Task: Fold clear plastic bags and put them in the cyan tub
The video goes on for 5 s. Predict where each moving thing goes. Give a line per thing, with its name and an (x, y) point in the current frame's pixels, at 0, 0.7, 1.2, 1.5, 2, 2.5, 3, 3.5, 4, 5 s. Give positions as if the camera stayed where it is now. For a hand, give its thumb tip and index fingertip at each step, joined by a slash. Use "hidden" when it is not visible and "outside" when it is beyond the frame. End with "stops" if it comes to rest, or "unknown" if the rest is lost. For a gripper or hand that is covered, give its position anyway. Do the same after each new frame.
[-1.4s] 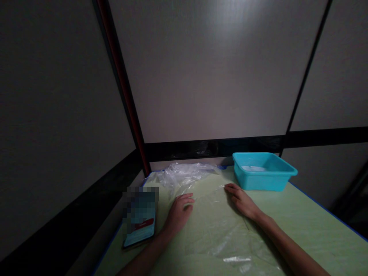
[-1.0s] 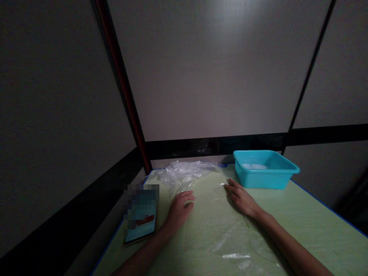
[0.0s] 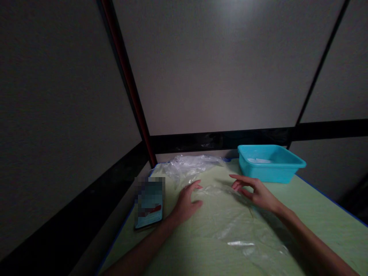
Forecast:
clear plastic bag: (231, 219) (232, 220) (232, 220) (233, 221) (232, 220) (235, 221) (240, 219) (237, 214) (233, 213) (233, 212)
left hand: (198, 202)/(201, 183) (198, 199)/(203, 198) (215, 204)/(217, 187) (228, 211)/(225, 194) (199, 209)/(199, 193) (197, 208)/(197, 189) (239, 234)/(237, 213) (241, 236)/(233, 204) (236, 246)/(251, 239) (241, 260)/(262, 248)
right hand: (240, 191)/(229, 179) (222, 221)/(219, 194) (229, 216)/(224, 189) (229, 219)/(225, 193) (230, 217)/(227, 190) (246, 202)/(239, 183) (266, 250)/(257, 243) (276, 228)/(253, 200) (258, 201)/(246, 188) (256, 213)/(240, 190)

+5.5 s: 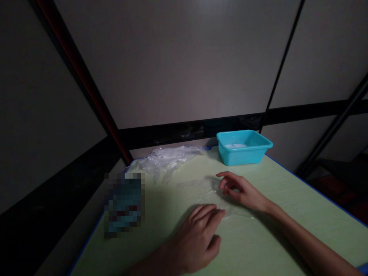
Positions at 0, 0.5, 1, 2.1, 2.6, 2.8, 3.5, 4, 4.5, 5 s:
clear plastic bag: (209, 198) (209, 198) (210, 197) (211, 202) (219, 232) (221, 231) (215, 228) (216, 222) (215, 223) (217, 225)
left hand: (217, 240)/(228, 214) (210, 222)/(217, 219) (220, 241)/(231, 219) (212, 221)/(219, 219) outside (210, 218)/(220, 210) (195, 202)/(206, 196) (217, 242)/(234, 238) (201, 192)/(206, 192) (205, 184)/(215, 192)
right hand: (226, 192)/(217, 178) (222, 195)/(215, 183) (220, 193)/(214, 184) (224, 184)/(217, 177) (214, 210)/(198, 208) (226, 185)/(216, 180) (229, 177)/(222, 170) (211, 179)/(205, 168) (223, 172)/(213, 180) (220, 179)/(222, 200)

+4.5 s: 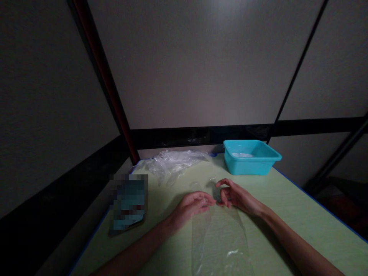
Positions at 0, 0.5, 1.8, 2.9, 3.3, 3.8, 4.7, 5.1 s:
clear plastic bag: (219, 233) (220, 236) (221, 237) (220, 242) (218, 226) (219, 198) (214, 197) (215, 198)
left hand: (206, 199)/(211, 199) (210, 191)/(220, 200) (195, 176)/(213, 194) (201, 181)/(217, 202) (203, 182)/(221, 203) (206, 187)/(221, 201) (204, 187)/(215, 188) (204, 187)/(215, 189)
right hand: (229, 181)/(218, 188) (226, 188)/(227, 210) (237, 182)/(236, 206) outside (251, 255)/(239, 259) (230, 182)/(232, 181) (231, 195)/(229, 185) (229, 195)/(229, 190)

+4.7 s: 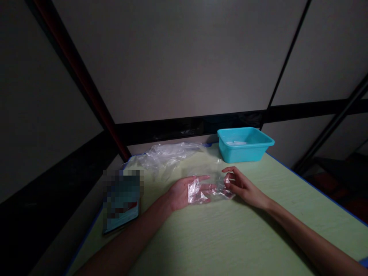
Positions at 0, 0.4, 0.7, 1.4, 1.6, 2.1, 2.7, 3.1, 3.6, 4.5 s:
clear plastic bag: (210, 187) (211, 188) (211, 189) (210, 188) (210, 188) (202, 188) (203, 189) (205, 188) (207, 187) (209, 189)
left hand: (199, 178)/(210, 178) (199, 178)/(211, 179) (200, 179)/(211, 179) (191, 172)/(186, 159) (192, 176)/(186, 157) (188, 195)/(186, 178) (188, 193)/(186, 178) (190, 196)/(188, 179) (210, 223)/(209, 193) unknown
right hand: (226, 184)/(225, 174) (225, 184)/(224, 178) (227, 180)/(228, 171) (228, 181)/(227, 174) (230, 180)/(225, 176) (217, 201)/(212, 181) (218, 200)/(214, 182) (219, 197)/(215, 182) (213, 232)/(207, 196) (230, 234)/(224, 201)

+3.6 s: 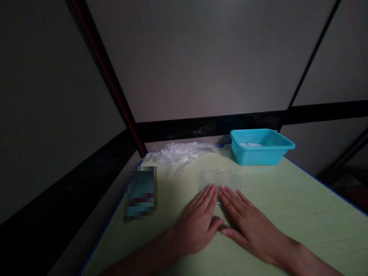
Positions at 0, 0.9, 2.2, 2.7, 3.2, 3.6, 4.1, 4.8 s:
clear plastic bag: (219, 186) (220, 188) (216, 191) (211, 193) stops
right hand: (223, 231)/(218, 195) (241, 236)/(235, 202) (220, 228)/(207, 215) (203, 194)/(195, 181) (216, 181)/(214, 167) (218, 177)/(215, 165) (193, 192)/(189, 177) (205, 184)/(202, 169)

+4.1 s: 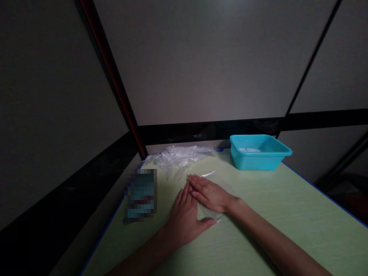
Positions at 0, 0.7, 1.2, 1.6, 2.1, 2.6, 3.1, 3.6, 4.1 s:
right hand: (193, 196)/(189, 181) (205, 187)/(202, 173) (215, 177)/(215, 166) (200, 194)/(198, 177) (206, 189)/(205, 173) (212, 183)/(212, 170) (213, 182)/(212, 170) (233, 190)/(223, 184) (234, 184)/(225, 174)

